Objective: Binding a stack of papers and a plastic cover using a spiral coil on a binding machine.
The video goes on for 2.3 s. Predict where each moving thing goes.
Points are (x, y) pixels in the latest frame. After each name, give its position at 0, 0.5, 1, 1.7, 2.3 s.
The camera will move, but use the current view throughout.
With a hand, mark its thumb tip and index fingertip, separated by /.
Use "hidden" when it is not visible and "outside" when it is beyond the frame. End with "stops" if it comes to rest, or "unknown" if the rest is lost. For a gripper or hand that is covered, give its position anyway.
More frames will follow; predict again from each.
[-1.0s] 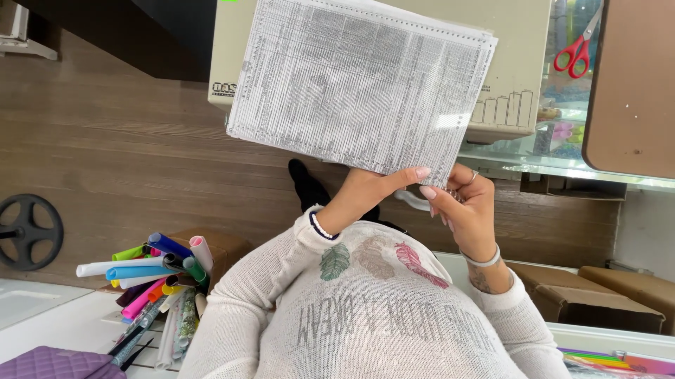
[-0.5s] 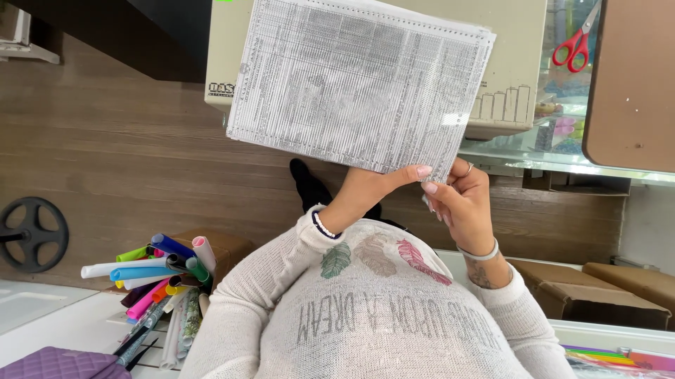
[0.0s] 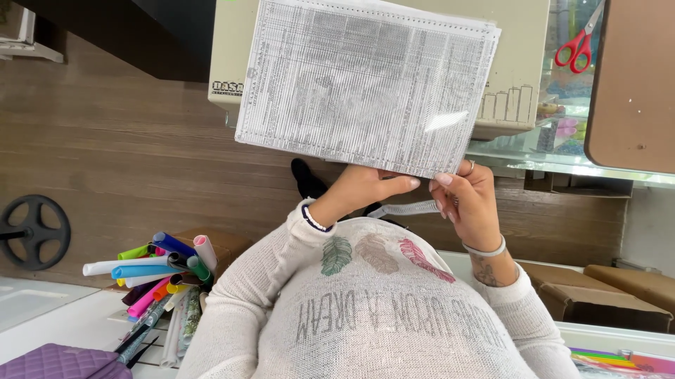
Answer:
stack of printed papers with clear plastic cover: (367, 87) (369, 71) (367, 63) (367, 55) (366, 51)
clear plastic spiral coil: (420, 207) (457, 185) (451, 192) (459, 192) (469, 183)
left hand: (420, 182)/(419, 156) (446, 158)/(443, 149) (448, 148)/(445, 150) (456, 131)/(460, 138) (452, 130)/(457, 137)
right hand: (441, 175)/(435, 186) (463, 150)/(458, 159) (472, 145)/(464, 149) (491, 109)/(468, 144) (481, 107)/(473, 157)

